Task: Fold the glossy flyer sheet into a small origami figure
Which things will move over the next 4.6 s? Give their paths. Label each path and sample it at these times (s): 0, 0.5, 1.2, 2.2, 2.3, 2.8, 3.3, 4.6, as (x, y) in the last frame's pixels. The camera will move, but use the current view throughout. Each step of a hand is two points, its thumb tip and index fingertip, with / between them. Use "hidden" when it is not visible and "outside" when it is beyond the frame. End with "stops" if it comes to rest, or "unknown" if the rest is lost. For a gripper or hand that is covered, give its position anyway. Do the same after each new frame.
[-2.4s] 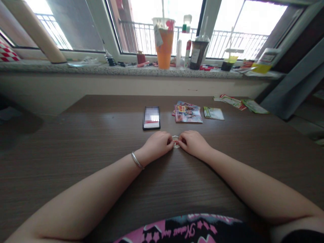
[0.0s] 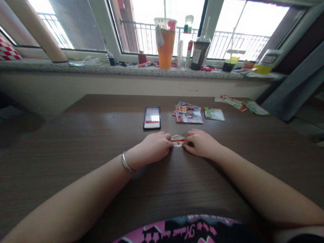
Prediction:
left hand: (169, 147)/(169, 149) (169, 147)/(170, 148) (173, 146)/(171, 144) (175, 146)/(176, 143) (175, 146)/(176, 143) (175, 145)/(175, 142) (174, 146)/(174, 140) (175, 146)/(176, 138)
right hand: (184, 145)/(185, 147) (184, 144)/(187, 149) (182, 143)/(179, 136) (180, 144)/(182, 142) (180, 143)/(182, 141) (179, 146)/(182, 144) (179, 146)/(181, 143) (180, 145)/(180, 142)

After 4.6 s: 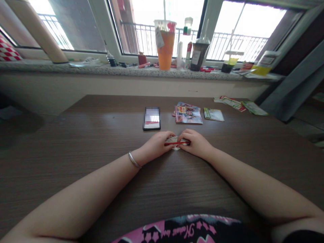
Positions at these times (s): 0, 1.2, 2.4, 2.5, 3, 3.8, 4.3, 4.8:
left hand: (174, 146)/(175, 138) (170, 144)/(174, 145) (173, 145)/(175, 145) (173, 146)/(175, 145) (175, 146)/(174, 147) stops

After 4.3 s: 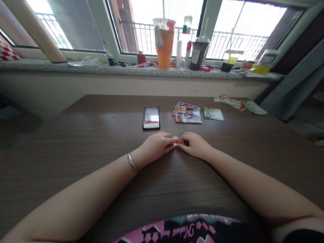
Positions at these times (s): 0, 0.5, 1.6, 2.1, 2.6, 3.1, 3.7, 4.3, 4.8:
left hand: (175, 146)/(172, 147) (176, 145)/(172, 145) (173, 145)/(172, 146) (173, 145)/(171, 146) (171, 146)/(171, 147) (172, 148)/(176, 146) (167, 148)/(167, 151) (172, 148)/(176, 146) (170, 145)/(174, 146)
right hand: (177, 145)/(181, 147) (178, 144)/(182, 145) (177, 142)/(182, 142) (178, 141)/(182, 142) (179, 143)/(183, 144) (181, 142)/(180, 141) (185, 142)/(180, 142) (184, 142)/(180, 139) (183, 140)/(177, 141)

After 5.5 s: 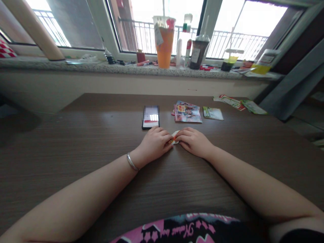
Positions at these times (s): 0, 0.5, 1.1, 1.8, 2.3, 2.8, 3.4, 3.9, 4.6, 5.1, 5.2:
left hand: (174, 144)/(173, 141) (172, 144)/(173, 141) (173, 145)/(171, 145) (171, 144)/(168, 145) (174, 144)/(169, 146) (173, 143)/(169, 145) (174, 143)/(168, 145) (173, 143)/(168, 145) (174, 146)/(173, 147) stops
right hand: (180, 143)/(175, 142) (178, 146)/(176, 145) (178, 145)/(179, 145) (177, 143)/(180, 145) (177, 143)/(181, 146) (177, 142)/(182, 145) (176, 142)/(181, 144) (176, 143)/(182, 144) (178, 142)/(180, 142) stops

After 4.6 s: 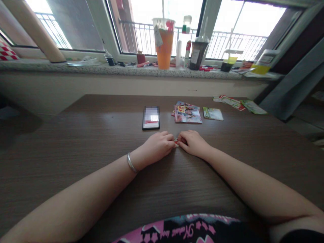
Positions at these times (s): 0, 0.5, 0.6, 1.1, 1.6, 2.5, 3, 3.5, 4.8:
left hand: (173, 147)/(172, 148) (171, 148)/(174, 148) (170, 149)/(174, 149) (165, 150)/(168, 152) (167, 148)/(167, 150) (172, 145)/(168, 145) (174, 143)/(169, 145) (172, 141)/(169, 144) (171, 142)/(172, 141)

